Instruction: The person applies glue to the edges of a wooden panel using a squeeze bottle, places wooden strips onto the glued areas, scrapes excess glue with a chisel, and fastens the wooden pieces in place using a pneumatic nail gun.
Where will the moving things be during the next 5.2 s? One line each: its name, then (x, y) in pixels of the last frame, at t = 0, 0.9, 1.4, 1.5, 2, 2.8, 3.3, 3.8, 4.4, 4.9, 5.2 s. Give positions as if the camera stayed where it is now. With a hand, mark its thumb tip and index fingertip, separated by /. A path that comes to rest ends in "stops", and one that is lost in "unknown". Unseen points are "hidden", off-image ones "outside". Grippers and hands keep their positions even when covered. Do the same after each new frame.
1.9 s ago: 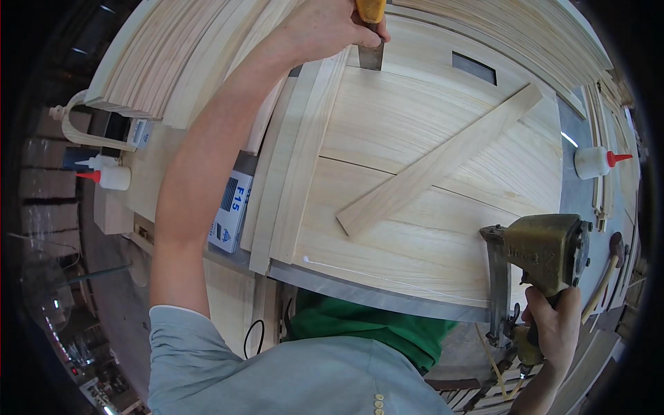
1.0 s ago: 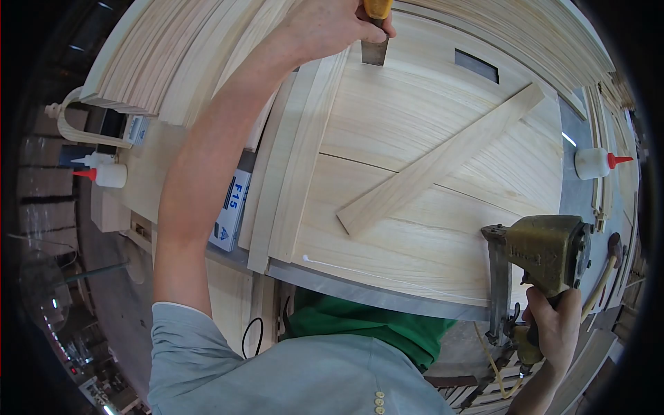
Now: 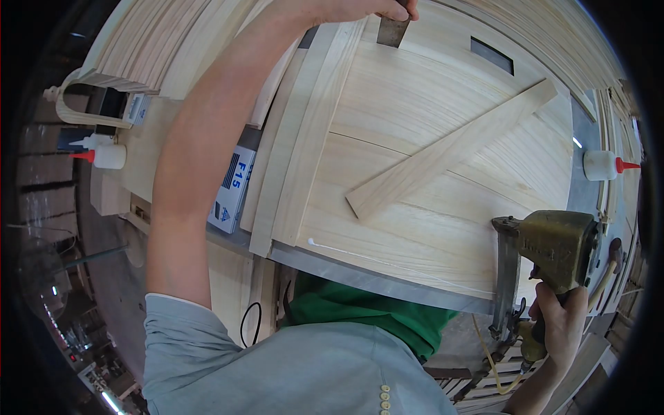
yellow-handled chisel: (396, 18) (396, 13) (394, 21) (392, 7) (103, 204) (147, 140) (147, 146) stops
pneumatic nail gun: (547, 270) (547, 269) (548, 270) (547, 271) (545, 275) (543, 280) (558, 86) outside outside (391, 6) (379, 19)
left hand: (398, 17)/(406, 9) (400, 7)/(406, 3) (403, 12)/(407, 6) outside (94, 208)/(94, 190) (139, 146)/(131, 136) (277, 259)/(273, 225) (280, 253)/(275, 224) stops
right hand: (543, 287)/(552, 278) (543, 287)/(552, 280) (543, 285)/(551, 284) (544, 284)/(551, 281) (550, 277)/(549, 273) (539, 289)/(539, 290) (564, 89)/(557, 84) outside outside outside (365, 12)/(386, 15)

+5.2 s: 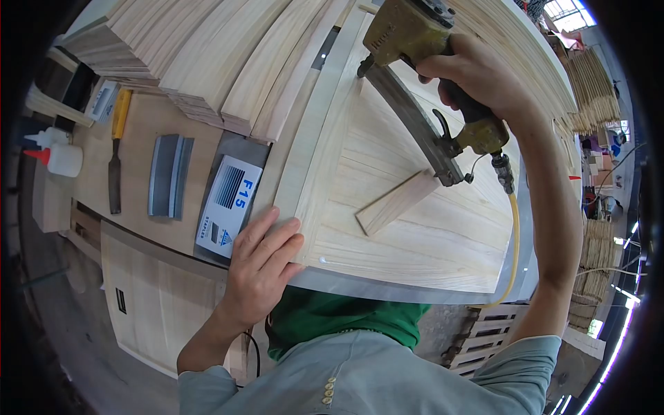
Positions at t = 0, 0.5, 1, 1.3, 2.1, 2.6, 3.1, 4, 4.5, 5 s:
pneumatic nail gun: (434, 79) (427, 117) (406, 181) (392, 224) (535, 278) (524, 267) (531, 263) stops
left hand: (297, 268)/(297, 242) (296, 270)/(297, 242) (295, 267)/(297, 243) (296, 267)/(298, 244) (297, 270)/(302, 241) (308, 266)/(307, 242) (319, 228)/(329, 211) (289, 197)/(298, 175) (281, 240)/(275, 214) (296, 253)/(291, 229)
right hand: (423, 68)/(428, 72) (421, 120)/(427, 114) (404, 198)/(410, 181) (388, 246)/(401, 224) (546, 277)/(541, 277) (537, 262)/(528, 264) (560, 245)/(561, 244) (549, 209)/(550, 210) (556, 197)/(554, 207) (552, 198)/(545, 203)

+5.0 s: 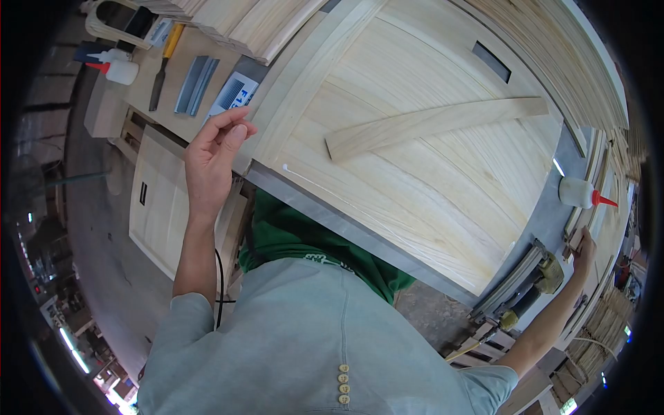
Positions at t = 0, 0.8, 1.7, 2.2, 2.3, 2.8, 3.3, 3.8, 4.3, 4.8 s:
thin wooden strip: hidden (610, 253) (425, 102) (492, 85) (502, 77) (500, 45) (504, 52) (500, 50) stops
thin wooden strip: hidden (614, 254) (420, 84) (417, 107) stops
left hand: (240, 128)/(246, 112) (265, 124)/(273, 108) (366, 74)/(388, 54) (438, 37)/(454, 26) (457, 37)/(474, 25) (467, 18)/(473, 13) (467, 15)/(471, 11) (513, 61)/(520, 61) (525, 71)/(527, 70) (527, 72)/(527, 69)
right hand: (586, 227)/(578, 231) (587, 287)/(583, 293) (481, 194)/(495, 174) (570, 175)/(570, 166) (585, 164)/(586, 155) (571, 116)/(569, 120) (565, 113)/(566, 118) (564, 117)/(562, 113) (593, 210)/(591, 208) (540, 290)/(539, 287)

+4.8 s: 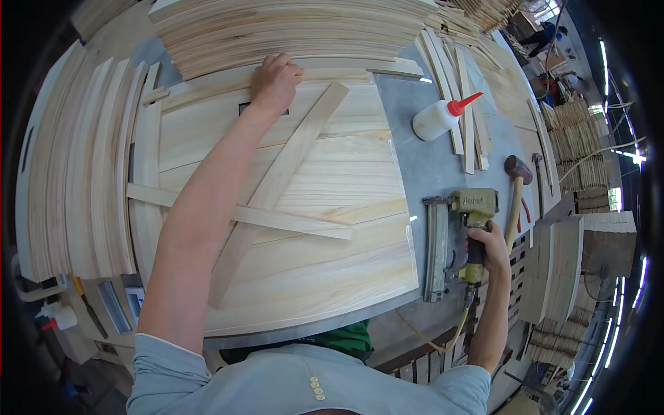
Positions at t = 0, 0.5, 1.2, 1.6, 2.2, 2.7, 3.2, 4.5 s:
pneumatic nail gun: (467, 230) (416, 84) (392, 81) (201, 78) (232, 71) (327, 66) (494, 224) (472, 238)
thin wooden strip: (266, 80) (265, 77) (247, 76) (180, 96) (193, 89) (225, 88) (218, 112) (218, 112)
thin wooden strip: (241, 214) (241, 214) (241, 214) (241, 214) (241, 214) (241, 214) (242, 197) (317, 252)
left hand: (300, 78)/(299, 74) (298, 78)/(300, 74) (229, 87)/(232, 78) (165, 106)/(167, 103) (166, 105)/(167, 102) (168, 106)/(166, 102) (165, 148)/(169, 133) (240, 327)/(237, 321)
right hand: (471, 230)/(470, 225) (413, 80)/(418, 86) (391, 77)/(397, 80) (182, 82)/(197, 72) (212, 70)/(228, 70) (307, 58)/(318, 55) (505, 212)/(500, 211) (444, 272)/(437, 256)

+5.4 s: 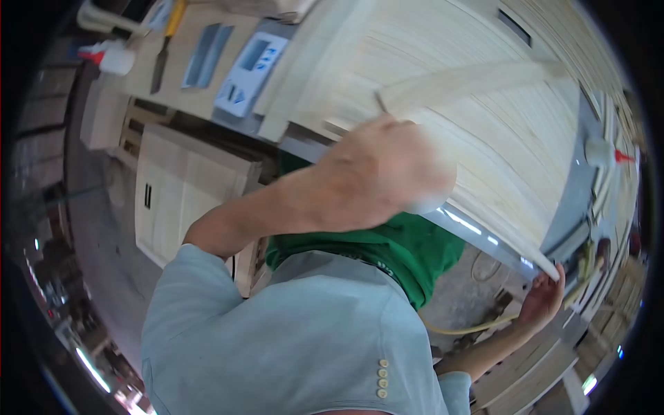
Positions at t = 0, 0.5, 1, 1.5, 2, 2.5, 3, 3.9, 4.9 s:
pneumatic nail gun: (579, 259) (579, 259) (579, 259) (579, 259) (579, 259) (580, 277) (561, 318) (546, 299) (414, 192)
thin wooden strip: (462, 202) (458, 187) (452, 190) (435, 192) (447, 198) (444, 194) (436, 193) (442, 184) (360, 135)
left hand: (418, 185)/(437, 176) (407, 174)/(424, 160) (395, 171)/(413, 156) (509, 253)/(527, 250) (516, 255)/(532, 253) (514, 253)/(526, 250) (514, 250)/(525, 250) (333, 148)/(365, 118) (319, 130)/(335, 114)
right hand: (562, 282)/(559, 264) (551, 262)/(553, 249) (546, 257)/(548, 246) (543, 263)/(541, 256) (576, 280)/(580, 279) (585, 274)/(597, 269) (550, 324)/(549, 324) (535, 314)/(543, 297) (403, 238)/(426, 211)

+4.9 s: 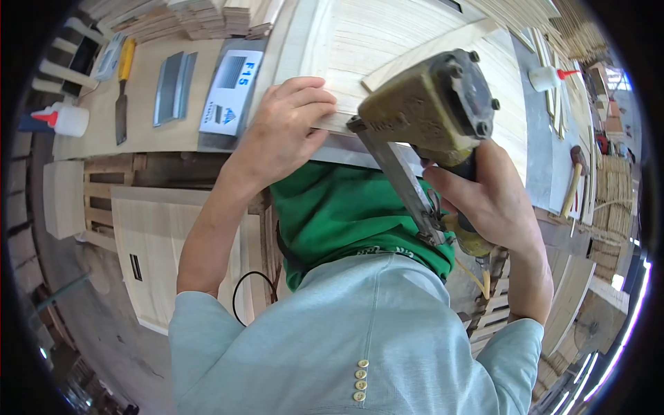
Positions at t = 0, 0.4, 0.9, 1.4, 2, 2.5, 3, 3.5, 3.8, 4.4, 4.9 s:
pneumatic nail gun: (431, 140) (505, 165) (547, 192) (567, 170) (557, 162) stops
wide wooden strip: (431, 50) (431, 50) (431, 50) (449, 38) (455, 46) (540, 108) (521, 103) (516, 116) (510, 128) (512, 102) (511, 107)
thin wooden strip: (348, 124) (418, 140) (437, 148) (468, 154) stops
left hand: (319, 127)/(331, 107) (317, 127)/(333, 108) (316, 131)/(337, 106) (405, 63)/(409, 36) (440, 70)/(434, 63) (538, 183)/(539, 169) (514, 161)/(517, 150) (514, 147)/(518, 138) (530, 116)/(528, 110) (527, 79)/(528, 70) (528, 77)/(528, 70)
right hand: (437, 176)/(440, 154) (501, 191)/(501, 183) (545, 210)/(544, 203) (573, 165)/(570, 166) (567, 149)/(569, 143) (546, 132)/(553, 122) (534, 117)/(538, 108) (527, 113)/(531, 106) (526, 111)/(527, 109) (528, 110)/(533, 101) (560, 164)/(557, 169)

